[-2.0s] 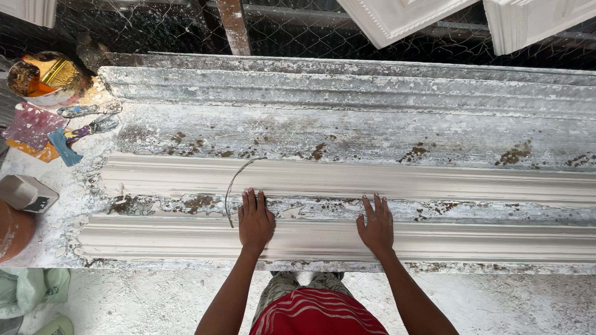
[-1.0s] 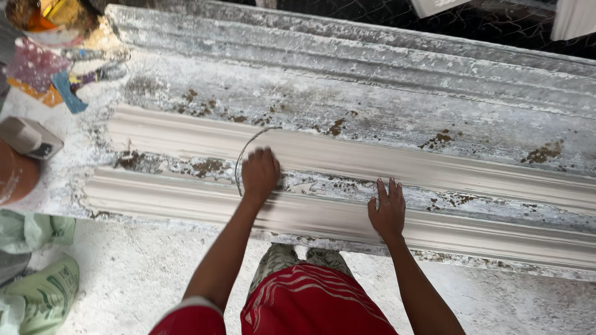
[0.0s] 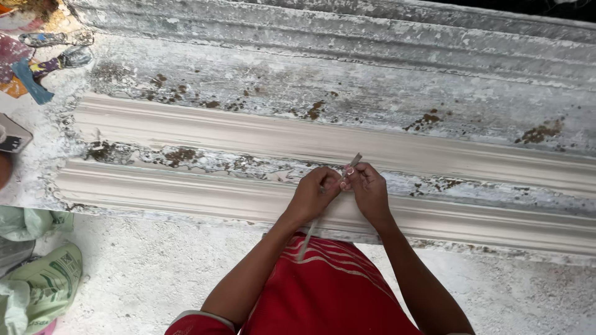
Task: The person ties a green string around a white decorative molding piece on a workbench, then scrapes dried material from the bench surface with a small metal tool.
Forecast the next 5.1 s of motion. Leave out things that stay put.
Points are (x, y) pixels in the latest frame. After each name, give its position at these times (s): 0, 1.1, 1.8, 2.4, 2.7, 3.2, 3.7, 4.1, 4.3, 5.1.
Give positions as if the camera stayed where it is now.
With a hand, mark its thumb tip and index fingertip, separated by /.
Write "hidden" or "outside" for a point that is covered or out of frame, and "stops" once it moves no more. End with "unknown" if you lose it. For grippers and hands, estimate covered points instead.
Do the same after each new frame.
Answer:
green string: (326, 200) (266, 212) (236, 220) (288, 197) (284, 186) (288, 158) (286, 167) (287, 170) (292, 175) (292, 171)
left hand: (343, 185)/(338, 177) (253, 182)/(255, 177) (231, 191)/(235, 187) (299, 174)/(299, 165) (294, 166)/(300, 156) (292, 158)/(293, 150) (292, 154)/(293, 148) (299, 167)/(293, 153) (299, 168)/(295, 159) (295, 159)/(296, 158)
right hand: (349, 171)/(344, 170) (264, 177)/(262, 174) (247, 180)/(247, 184) (307, 166)/(306, 169) (307, 159)/(307, 164) (302, 156)/(304, 155) (302, 159)/(303, 156) (305, 163)/(305, 165) (304, 163)/(305, 166) (305, 159)/(304, 159)

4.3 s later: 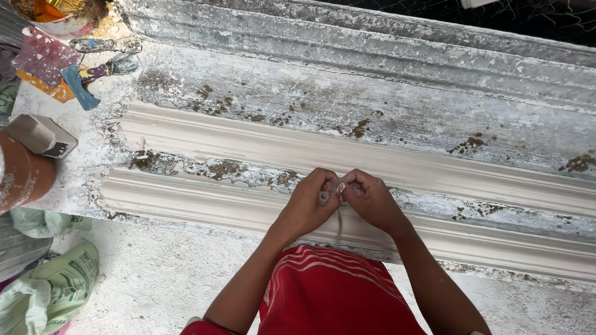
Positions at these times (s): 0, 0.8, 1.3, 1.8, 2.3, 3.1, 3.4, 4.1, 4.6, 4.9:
green string: (339, 205) (338, 200) (339, 200) (335, 200) (338, 195) (338, 184) (344, 179) (465, 168) (350, 186) (352, 184)
thin green string strand: hidden hidden hidden hidden hidden hidden hidden (258, 159) (270, 149) (270, 149)
left hand: (339, 194)/(336, 183) (335, 184)/(334, 182) (335, 182)/(334, 177) (333, 180)/(331, 176) (337, 181)/(336, 173) (335, 177)/(333, 171) (320, 170)/(323, 172) (247, 146)/(247, 142) (348, 187)/(348, 172) (351, 181)/(351, 175)
right hand: (341, 187)/(341, 189) (343, 183)/(341, 182) (340, 181)/(339, 180) (339, 183)/(338, 183) (341, 182)/(340, 180) (339, 181)/(340, 179) (366, 159)/(359, 166) (501, 163)/(499, 166) (358, 173)/(358, 172) (359, 178)/(355, 172)

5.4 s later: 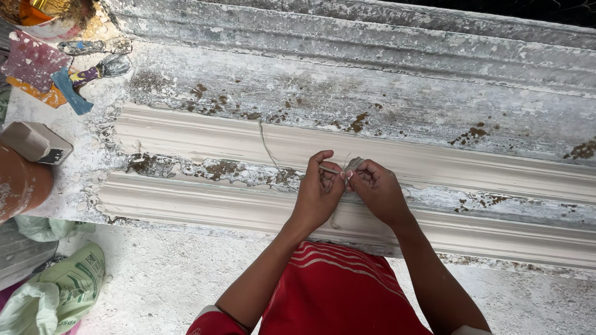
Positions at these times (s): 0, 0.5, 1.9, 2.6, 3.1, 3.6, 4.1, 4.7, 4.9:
green string: (346, 181) (343, 190) (341, 182) (343, 179) (418, 164) (415, 165) (346, 178) (350, 175) (352, 172)
thin green string strand: hidden hidden hidden hidden (300, 154) (282, 150) stops
left hand: (343, 178)/(332, 154) (341, 177)/(344, 175) (338, 176)/(336, 173) (340, 178)/(338, 173) (296, 151)/(298, 152) (247, 145)/(236, 137) (345, 177)/(346, 168) (346, 177)/(350, 174) (338, 176)/(344, 178)
right hand: (350, 174)/(347, 176) (353, 170)/(350, 168) (342, 177)/(344, 177) (342, 175)/(345, 175) (421, 162)/(413, 167) (418, 165)/(414, 168) (348, 181)/(347, 182) (353, 179)/(356, 181) (364, 171)/(362, 172)

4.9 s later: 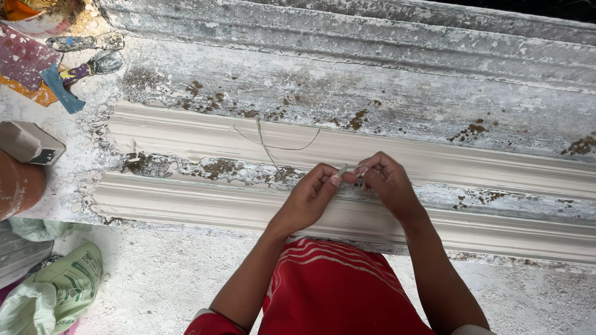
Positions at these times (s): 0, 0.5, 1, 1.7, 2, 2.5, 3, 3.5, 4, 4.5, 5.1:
green string: (352, 173) (469, 165) (382, 196) (382, 190) (379, 175) (380, 184) (378, 196) (401, 163) (397, 168) (396, 204) (380, 194)
left hand: (338, 178)/(344, 180) (253, 145)/(258, 149) (344, 194)/(342, 165) (377, 200)/(379, 189) (378, 185)/(373, 179) (381, 185)/(377, 171) (356, 189)/(370, 184) (380, 180)/(377, 177) (387, 195)/(390, 186) (397, 217)/(404, 214) (375, 179)/(380, 185)
right hand: (364, 171)/(362, 173) (484, 153)/(482, 156) (401, 153)/(398, 162) (401, 175)/(380, 179) (399, 165)/(376, 162) (387, 173)/(373, 179) (382, 205)/(371, 203) (381, 177)/(366, 171) (389, 175)/(381, 177) (390, 209)/(381, 206) (385, 191)/(387, 186)

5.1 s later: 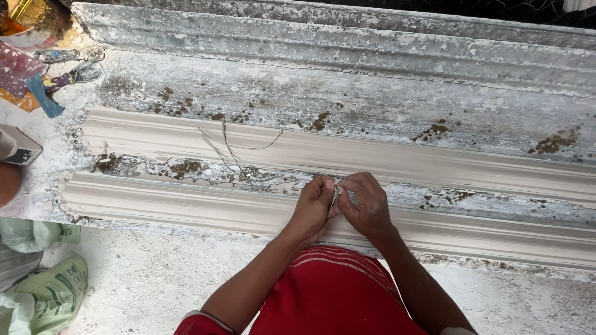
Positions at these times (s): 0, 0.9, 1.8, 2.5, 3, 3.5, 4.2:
green string: (337, 194) (344, 186) (346, 181) (368, 168) (373, 179) (341, 181) (274, 175)
left hand: (333, 180)/(339, 186) (340, 193)/(342, 186) (346, 181)/(344, 179) (364, 174)/(366, 167) (368, 189)/(367, 177) (328, 180)/(332, 186) (255, 168)/(264, 166)
right hand: (340, 190)/(341, 185) (347, 184)/(345, 181) (349, 184)/(349, 181) (373, 165)/(373, 165) (390, 175)/(389, 172) (350, 182)/(345, 192) (303, 177)/(297, 175)

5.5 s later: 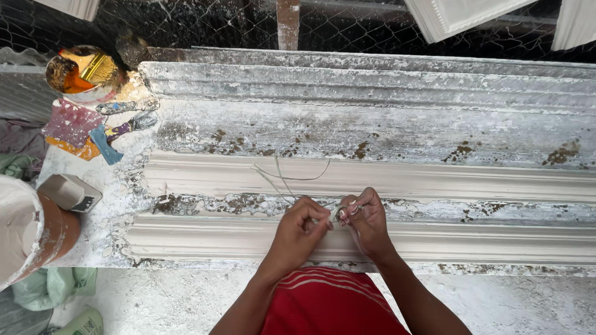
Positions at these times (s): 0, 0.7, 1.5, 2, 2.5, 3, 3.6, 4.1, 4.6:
green string: (338, 214) (347, 214) (340, 235) (338, 230) (357, 221) (345, 212) hidden hidden hidden
thin green string strand: (278, 193) (278, 193) (278, 193) (311, 211) (291, 204) (301, 200) (338, 205) (339, 206) (341, 212)
left hand: (326, 223)/(326, 224) (343, 238)/(339, 236) (332, 255)/(334, 256) (317, 203)/(311, 198) (311, 213)/(309, 211) (329, 217)/(329, 210) (332, 217)/(334, 215) (335, 217)/(334, 219) (327, 208)/(325, 198)
right hand: (352, 207)/(355, 208) (356, 203)/(360, 205) (349, 219)/(351, 221) (334, 228)/(335, 230) (365, 203)/(364, 204) (349, 210)/(333, 222) (348, 200)/(344, 208) (347, 197)/(331, 198) (343, 200)/(333, 208)

